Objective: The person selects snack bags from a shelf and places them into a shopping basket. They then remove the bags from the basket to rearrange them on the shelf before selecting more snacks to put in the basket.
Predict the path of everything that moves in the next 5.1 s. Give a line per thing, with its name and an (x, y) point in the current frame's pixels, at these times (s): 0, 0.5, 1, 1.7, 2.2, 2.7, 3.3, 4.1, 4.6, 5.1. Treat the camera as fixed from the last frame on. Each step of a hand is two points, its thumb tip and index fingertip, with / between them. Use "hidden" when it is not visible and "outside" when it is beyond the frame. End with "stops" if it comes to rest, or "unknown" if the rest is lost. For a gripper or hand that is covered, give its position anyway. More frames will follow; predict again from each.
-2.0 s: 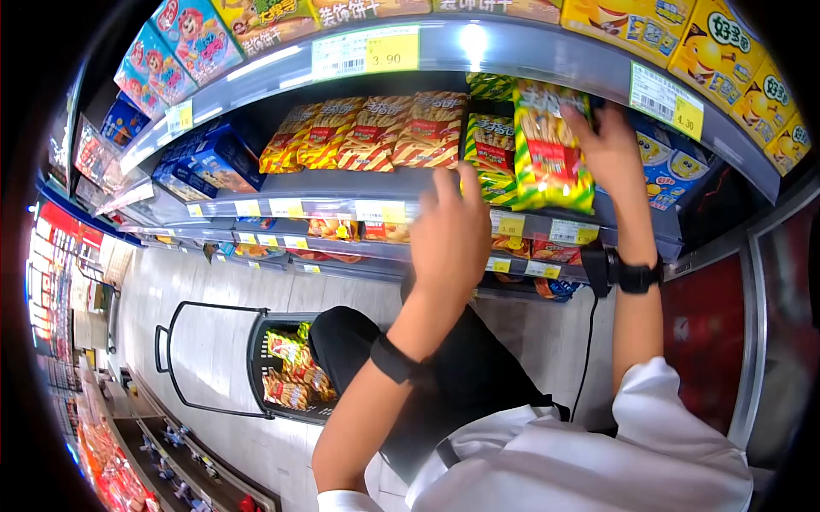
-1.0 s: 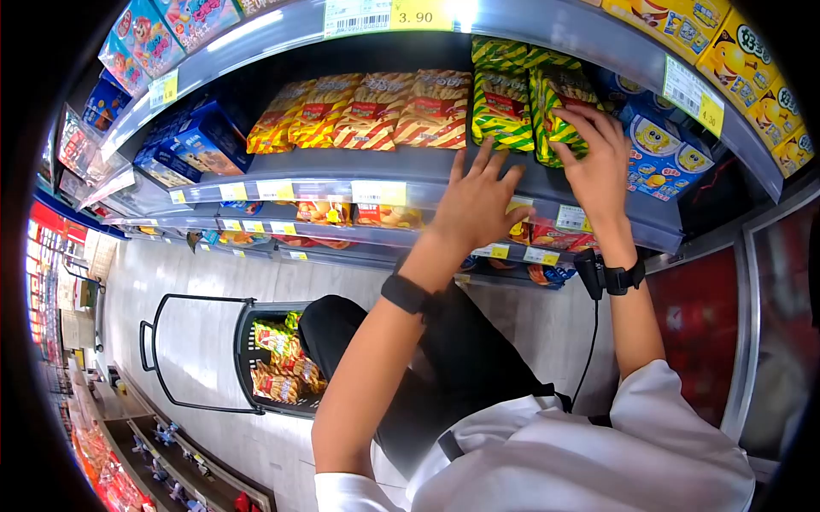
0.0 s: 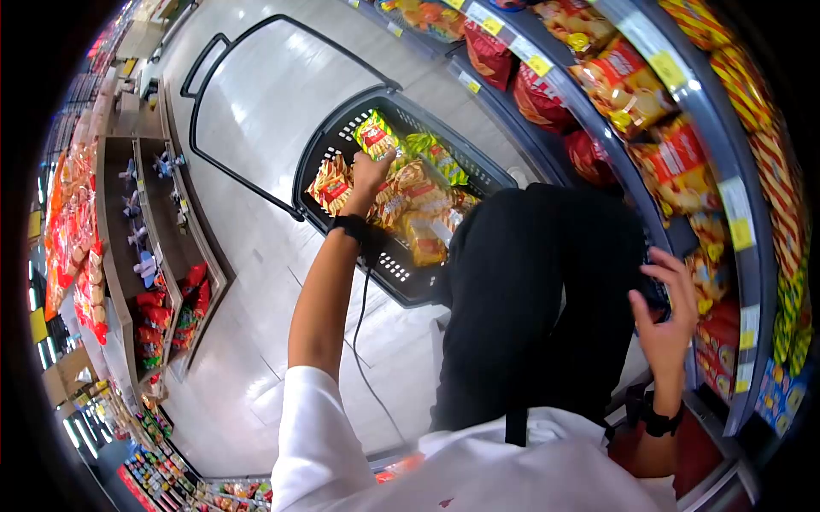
green and yellow striped snack bag: (375, 136) (406, 154) (417, 240) (367, 250) (349, 215) (257, 201) (768, 402) (774, 335) (782, 348) hidden
green and yellow striped snack bag: (437, 157) (437, 157) (435, 152) (428, 160) (408, 163) (401, 92) (772, 234) (808, 289) (812, 306) (813, 301)
left hand: (392, 147)/(369, 151) (418, 170)/(387, 155) (418, 251)/(395, 233) (381, 252)/(361, 241) (389, 252)/(389, 228) (186, 284)/(283, 121) unknown
right hand: (639, 290)/(648, 265) (496, 198)/(498, 178) (448, 190)/(445, 172) (429, 185)/(451, 156) (443, 165)/(447, 169) (472, 70)/(481, 50) (729, 361)/(807, 281) unknown

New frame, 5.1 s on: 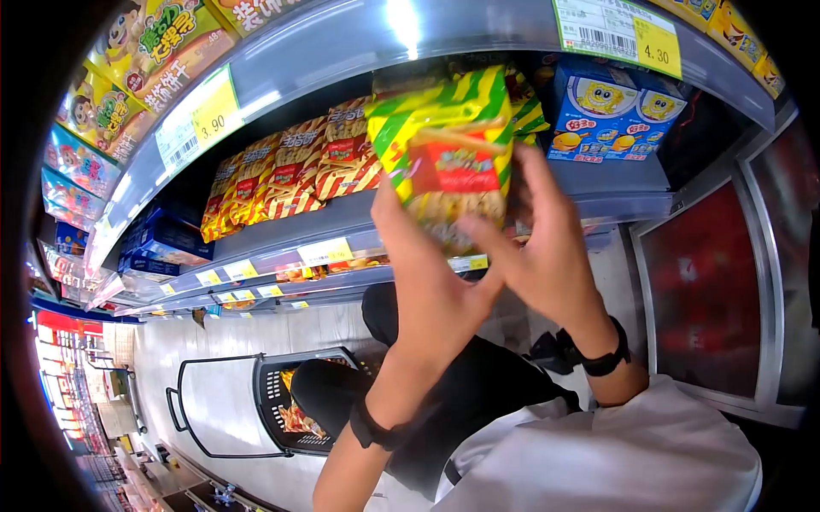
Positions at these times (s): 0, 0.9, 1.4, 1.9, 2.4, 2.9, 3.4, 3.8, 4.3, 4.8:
green and yellow striped snack bag: (446, 156) (456, 223) (506, 158) (497, 154) (472, 142) (480, 144) (473, 144) (443, 164) (484, 143) (499, 140)
left hand: (494, 241)/(397, 162) (440, 266)/(401, 210) (472, 258)/(403, 192) (456, 218)/(419, 163) (441, 193)/(412, 145) (444, 213)/(428, 184) (432, 223)/(422, 201) (311, 228)/(296, 210) (340, 253)/(314, 221) (331, 249)/(296, 218)
right hand: (461, 217)/(491, 150) (529, 238)/(584, 150) (536, 169)/(600, 108) (516, 181)/(521, 136) (474, 158)/(468, 101) (497, 170)/(549, 102) (500, 168)/(529, 111) (468, 184)/(536, 128) (465, 197)/(509, 152) (485, 191)/(519, 148)

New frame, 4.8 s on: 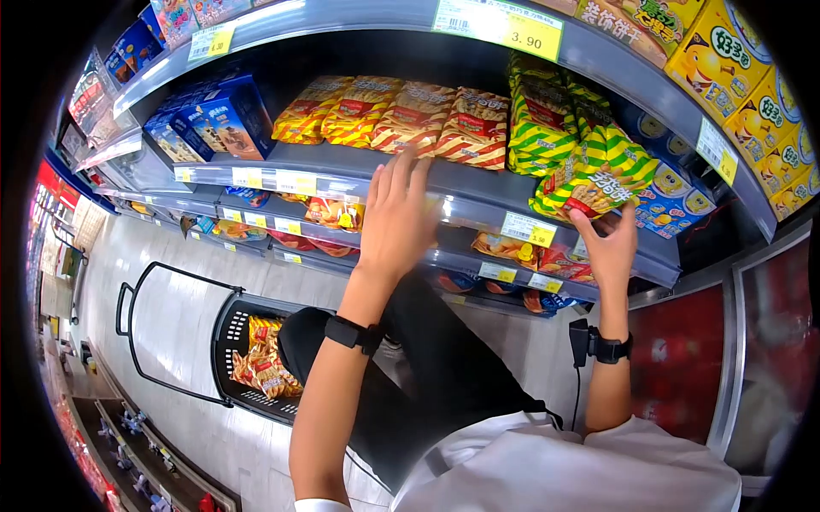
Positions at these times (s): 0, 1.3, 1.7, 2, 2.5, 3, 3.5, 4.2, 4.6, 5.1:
red and cream striped snack bag: (414, 119) (410, 114) (405, 113) (400, 111) (375, 133) (372, 142) (422, 53) (456, 68) hidden hidden
red and cream striped snack bag: (475, 128) (463, 126) (465, 118) (454, 91) (395, 99) (405, 115) (424, 110) (446, 127) (454, 104) hidden
left hand: (438, 197)/(426, 154) (412, 219)/(406, 170) (409, 220)/(406, 173) (400, 218)/(401, 178) (385, 214)/(394, 189) (376, 219)/(388, 204) (395, 148)/(369, 102) (462, 131)/(436, 89) (439, 71)/(435, 62) (386, 68)/(380, 59)
right hand: (577, 210)/(608, 190) (460, 150)/(444, 129) (472, 109)/(480, 85) (467, 127)/(461, 112) (399, 162)/(383, 155) (393, 124)/(415, 101) (407, 126)/(435, 90) (427, 150)/(472, 108) (456, 176)/(502, 129) (450, 178)/(457, 169)

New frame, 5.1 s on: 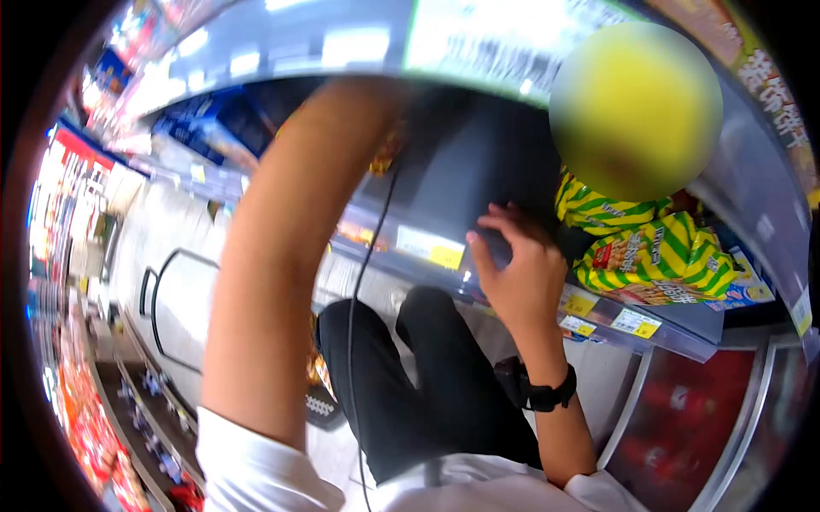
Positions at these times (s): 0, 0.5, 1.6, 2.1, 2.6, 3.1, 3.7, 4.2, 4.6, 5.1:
red and cream striped snack bag: hidden hidden (273, 395) (323, 374) (314, 369) (278, 393) (275, 405) (264, 394) (253, 346) hidden
red and cream striped snack bag: hidden hidden (284, 382) (328, 364) (325, 361) (269, 368) (276, 408) (282, 390) (296, 370) (430, 134)
left hand: (418, 60)/(412, 48) (456, 53)/(443, 38) (201, 347)/(202, 332) (312, 367)/(302, 368) (307, 369)/(302, 373) (262, 401)/(267, 387) (271, 416)/(280, 397) (273, 411)/(275, 383) (280, 395)/(267, 347) (415, 151)/(405, 112)
right hand: (477, 232)/(490, 217) (475, 231)/(489, 220) (305, 338)/(303, 318) (320, 363)/(332, 350) (320, 358)/(332, 354) (277, 373)/(281, 339) (295, 427)/(275, 372) (281, 415)/(281, 364) (299, 391)/(291, 347) (428, 144)/(474, 100)

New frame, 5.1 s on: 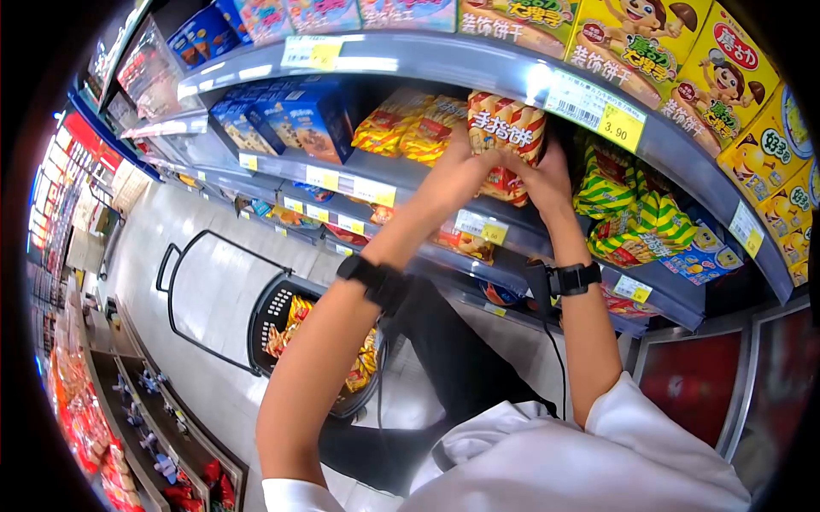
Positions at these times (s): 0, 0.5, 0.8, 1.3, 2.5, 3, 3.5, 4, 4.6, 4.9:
red and cream striped snack bag: (505, 141) (524, 132) (527, 133) (530, 125) (531, 115) stops
red and cream striped snack bag: (298, 350) (298, 350) (298, 350) (298, 350) (298, 350) (287, 356) (306, 346) (288, 354) (326, 381) (359, 399)
red and cream striped snack bag: (317, 336) (317, 336) (317, 336) (317, 336) (317, 336) (301, 336) (330, 342) (310, 326) (371, 371) (384, 370)
left hand: (501, 149)/(484, 126) (516, 116)/(515, 89) (518, 125)/(525, 95) (532, 126)/(517, 107) (260, 353)/(263, 345) (278, 345)/(269, 345) (299, 346)/(286, 347) (269, 351)/(267, 343) (304, 369)/(308, 359) (350, 396)/(334, 360)
right hand: (498, 148)/(521, 123) (516, 103)/(533, 101) (533, 98)/(543, 98) (545, 93)/(548, 86) (320, 335)/(324, 325) (308, 344)/(304, 315) (323, 330)/(330, 321) (314, 296)/(316, 330) (345, 328)/(376, 357) (356, 347)/(380, 380)

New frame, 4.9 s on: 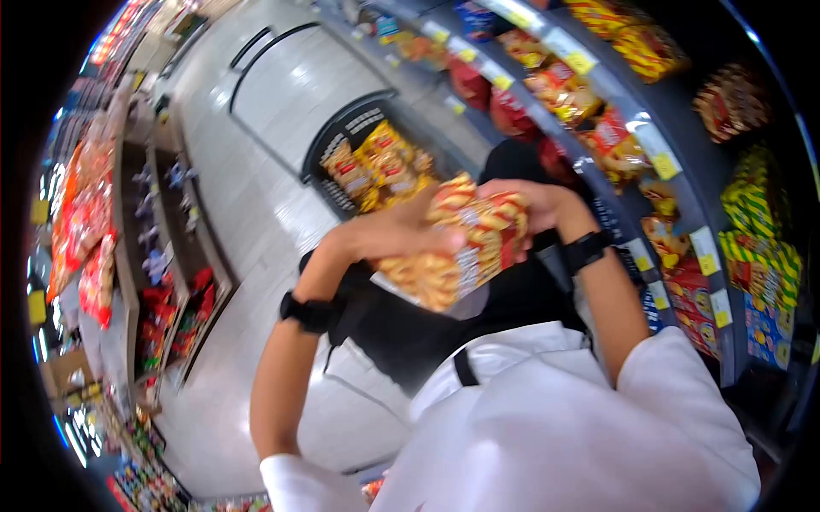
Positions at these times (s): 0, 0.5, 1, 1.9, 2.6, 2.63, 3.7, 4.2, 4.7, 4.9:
red and cream striped snack bag: (436, 250) (501, 230) (614, 216) (733, 130) (731, 130) (732, 130) (697, 122) hidden hidden hidden
red and cream striped snack bag: (500, 228) (573, 189) (618, 157) (754, 94) (751, 92) (752, 93) hidden hidden hidden hidden
red and cream striped snack bag: (346, 169) (346, 169) (346, 169) (346, 169) (346, 169) (346, 169) (344, 166) (353, 171) (342, 190) (374, 208)
left hand: (467, 235)/(441, 188) (517, 212)/(502, 181) (685, 185)/(643, 147) (723, 118)/(726, 88) (710, 133)/(705, 83) (710, 135)/(703, 85) (349, 165)/(340, 171) (353, 168)/(331, 167) (332, 166)/(330, 165) (354, 182)/(356, 182)
right hand: (478, 186)/(476, 239) (575, 253)/(572, 143) (626, 253)/(646, 144) (722, 127)/(731, 122) (719, 118)/(737, 126) (720, 118)/(737, 127) (415, 162)/(427, 151) (391, 178)/(405, 157) (402, 149)/(403, 154) (395, 169)/(392, 168)

